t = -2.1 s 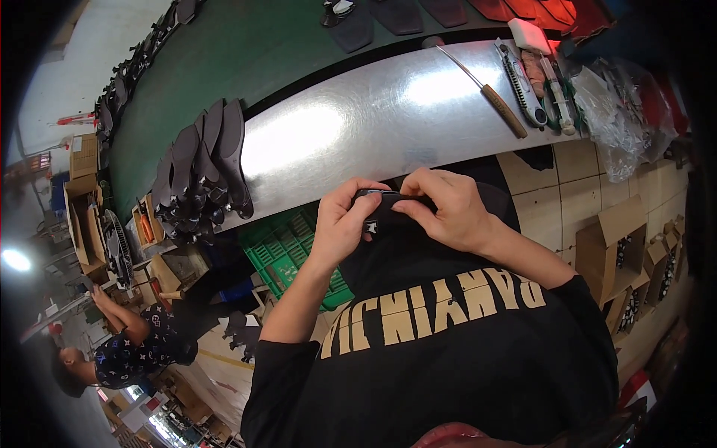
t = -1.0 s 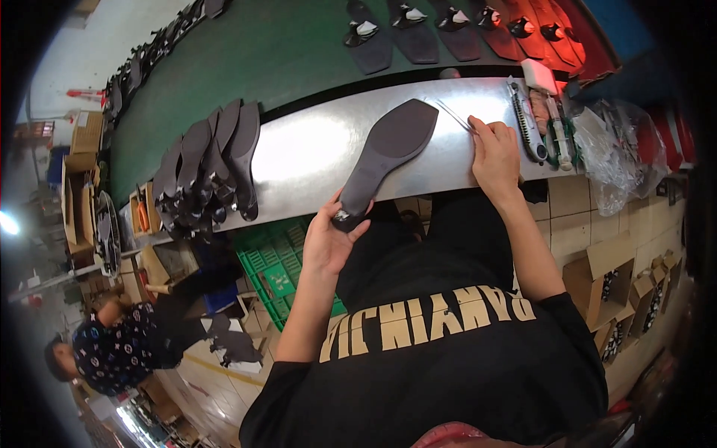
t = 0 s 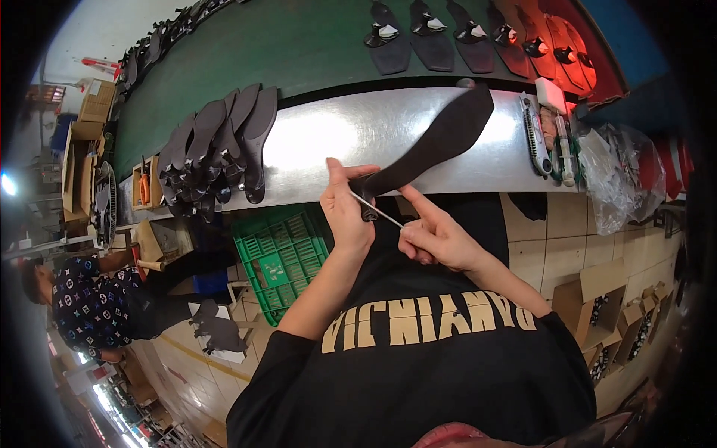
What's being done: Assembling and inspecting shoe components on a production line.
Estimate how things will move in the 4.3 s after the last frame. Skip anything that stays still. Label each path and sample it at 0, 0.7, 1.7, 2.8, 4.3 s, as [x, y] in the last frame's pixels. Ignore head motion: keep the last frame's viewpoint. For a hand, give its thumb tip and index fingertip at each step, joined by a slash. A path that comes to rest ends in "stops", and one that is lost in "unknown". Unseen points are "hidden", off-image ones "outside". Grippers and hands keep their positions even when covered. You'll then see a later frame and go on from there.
wooden-handled awl: [404, 227] [397, 214] [432, 173] [504, 134] [508, 132]
black sole with attached heel: [428, 149] [422, 171] [194, 73] hidden hidden
black shoe sole: [388, 47] [388, 47] [388, 47] [376, 33] [444, 199]
glossy black shoe heel: [380, 36] [380, 36] [380, 36] [379, 45] [385, 187]
left hand: [331, 162]/[369, 173] [275, 193]/[357, 182] [191, 136]/[198, 130] [382, 47]/[370, 42] [382, 193]/[382, 164]
right hand: [405, 233]/[396, 188] [402, 220]/[395, 213] [433, 179]/[431, 186] [506, 146]/[506, 115] [437, 213]/[433, 179]

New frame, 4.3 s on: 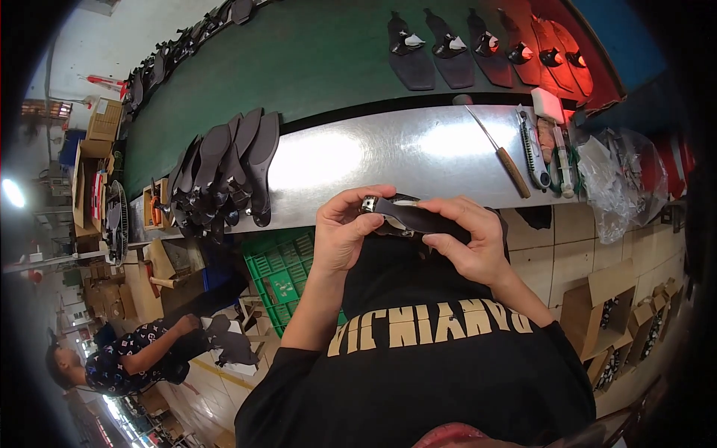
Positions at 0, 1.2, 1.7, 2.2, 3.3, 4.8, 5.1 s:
wooden-handled awl: [501, 152] [501, 152] [501, 152] [501, 152] [501, 152] [501, 152] [475, 175]
black shoe sole: [439, 223] [439, 225] [453, 230] [464, 230] [452, 227] [449, 239] [432, 205]
glossy black shoe heel: [382, 214] [383, 216] [395, 220] [409, 218] [401, 213] [399, 236] [354, 213]
left hand: [379, 220]/[378, 192] [380, 222]/[380, 195] [382, 236]/[388, 205] [390, 231]/[406, 200] [389, 222]/[398, 192] [405, 224]/[408, 223] [343, 200]/[352, 192]
right hand: [431, 238]/[426, 207] [430, 242]/[425, 209] [432, 242]/[421, 210] [429, 238]/[423, 206] [416, 248]/[418, 233] [427, 237]/[432, 236] [476, 148]/[475, 130]

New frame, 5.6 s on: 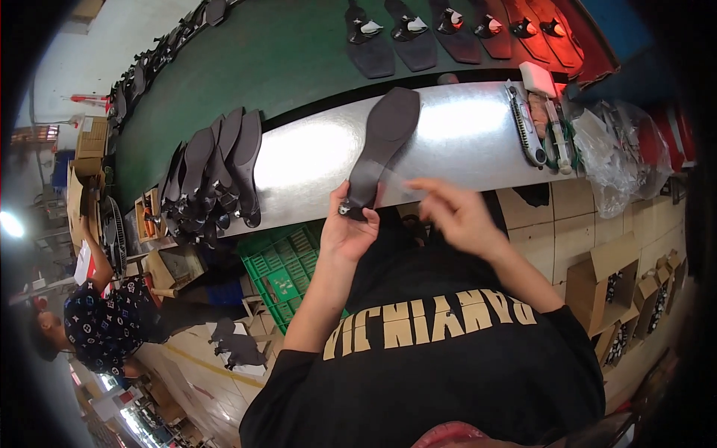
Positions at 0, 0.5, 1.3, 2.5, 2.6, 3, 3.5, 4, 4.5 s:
wooden-handled awl: [426, 197] [415, 198] [393, 230] [489, 138] [500, 132] [504, 139] [515, 136] [506, 128] [506, 128]
black shoe sole: [381, 143] [406, 153] [410, 142] hidden hidden hidden hidden hidden hidden
glossy black shoe heel: [353, 208] [368, 218] [344, 207] hidden hidden hidden hidden hidden hidden
black shoe sole: [369, 46] [369, 46] [369, 46] [369, 46] [369, 46] [369, 46] [339, 36] [481, 160] [440, 189]
glossy black shoe heel: [362, 31] [362, 31] [362, 31] [362, 31] [362, 31] [362, 31] [328, 30] [395, 166] [378, 183]
left hand: [342, 182]/[359, 177] [360, 177]/[375, 184] [287, 185]/[345, 188] [144, 217]/[148, 217] [138, 208]/[134, 215] [335, 40]/[315, 33] [334, 32]/[324, 26] [391, 170]/[391, 149] [377, 189]/[373, 158]
right hand: [428, 209]/[413, 185] [414, 205]/[400, 189] [398, 234]/[392, 231] [493, 145]/[484, 124] [503, 140]/[497, 116] [500, 139]/[493, 114] [502, 138]/[503, 109] [474, 159]/[493, 138] [433, 215]/[431, 163]

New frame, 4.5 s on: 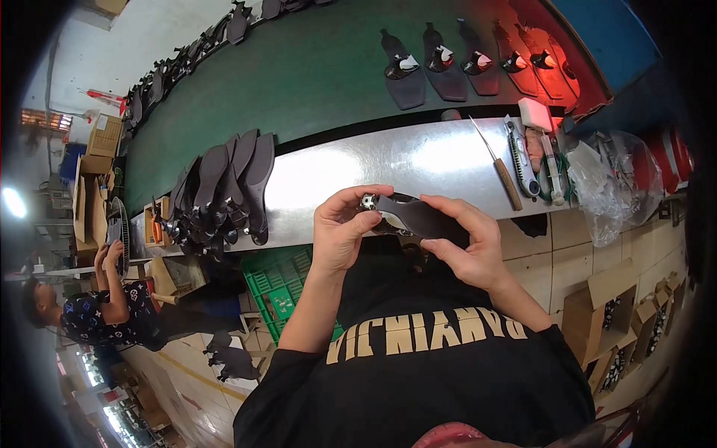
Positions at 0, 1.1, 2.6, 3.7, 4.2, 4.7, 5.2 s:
black shoe sole: [435, 220] [446, 229] [442, 238] [438, 240] [437, 243] [440, 240] [444, 245]
glossy black shoe heel: [380, 212] [391, 217] [400, 222] [398, 222] [391, 228] [389, 233] [392, 243]
left hand: [378, 217]/[377, 189] [384, 230]/[385, 202] [388, 227]/[397, 197] [391, 234]/[402, 203] [382, 228]/[398, 203] [387, 211]/[399, 217] [400, 229]/[404, 228]
right hand: [427, 243]/[427, 196] [430, 241]/[422, 206] [424, 235]/[421, 231] [419, 255]/[420, 239] [416, 261]/[417, 248] [416, 238]/[425, 230] [419, 240]/[428, 234]

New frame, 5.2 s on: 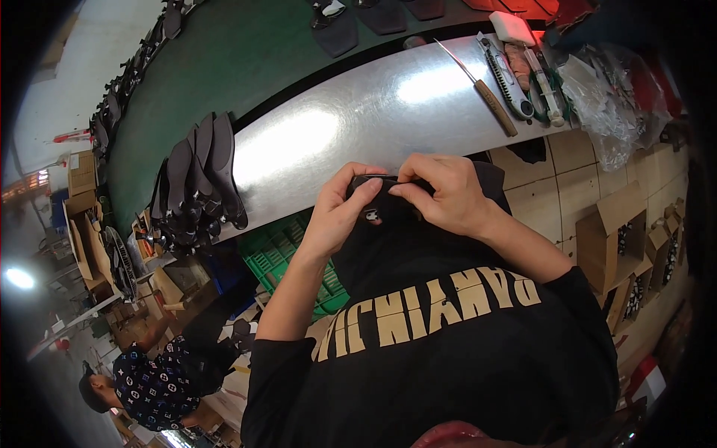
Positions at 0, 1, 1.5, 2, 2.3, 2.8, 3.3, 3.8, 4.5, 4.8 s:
wooden-handled awl: [478, 84] [486, 76] [409, 185] [400, 169] [389, 195] [370, 209] [369, 205] [573, 147] [587, 64] [583, 67]
black shoe sole: [431, 188] [332, 124] [370, 113] [382, 131] [385, 137] [378, 128] [288, 92] [133, 206] hidden hidden
glossy black shoe heel: [370, 198] [287, 191] [339, 179] [351, 192] [340, 191] [320, 197] [326, 175] hidden hidden hidden
left hand: [376, 179]/[382, 177] [271, 174]/[277, 160] [325, 149]/[343, 146] [332, 154]/[355, 155] [287, 171]/[342, 169] [254, 187]/[318, 174] [301, 151]/[306, 158] [131, 212]/[136, 206] [153, 213]/[156, 211] [134, 234]/[128, 229]
right hand: [401, 188]/[410, 180] [454, 85]/[454, 57] [403, 188]/[381, 164] [401, 172]/[382, 156] [387, 194]/[371, 172] [382, 211]/[374, 208] [375, 214]/[373, 211] [578, 146]/[569, 142] [578, 61]/[568, 51] [587, 72]/[578, 45]

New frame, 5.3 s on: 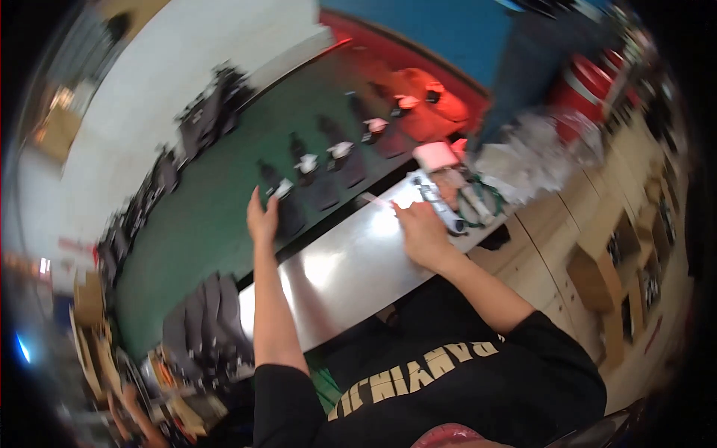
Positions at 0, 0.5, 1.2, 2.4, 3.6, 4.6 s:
wooden-handled awl: [401, 213] [404, 223] hidden [398, 234] stops
black shoe sole: [283, 204] [277, 200] [398, 281] [366, 329] [384, 325] [385, 322]
glossy black shoe heel: [278, 192] [266, 202] [333, 318] [321, 338] [340, 331] [338, 336]
left hand: [272, 197]/[258, 189] [265, 204]/[256, 196] [333, 316]/[330, 293] [331, 338]/[321, 317] [340, 336]/[336, 309] [331, 333]/[326, 305]
right hand: [406, 224]/[394, 204] [401, 235]/[386, 210] [404, 273]/[403, 256] [380, 334]/[358, 317] [375, 334]/[362, 328] [378, 343]/[368, 334]

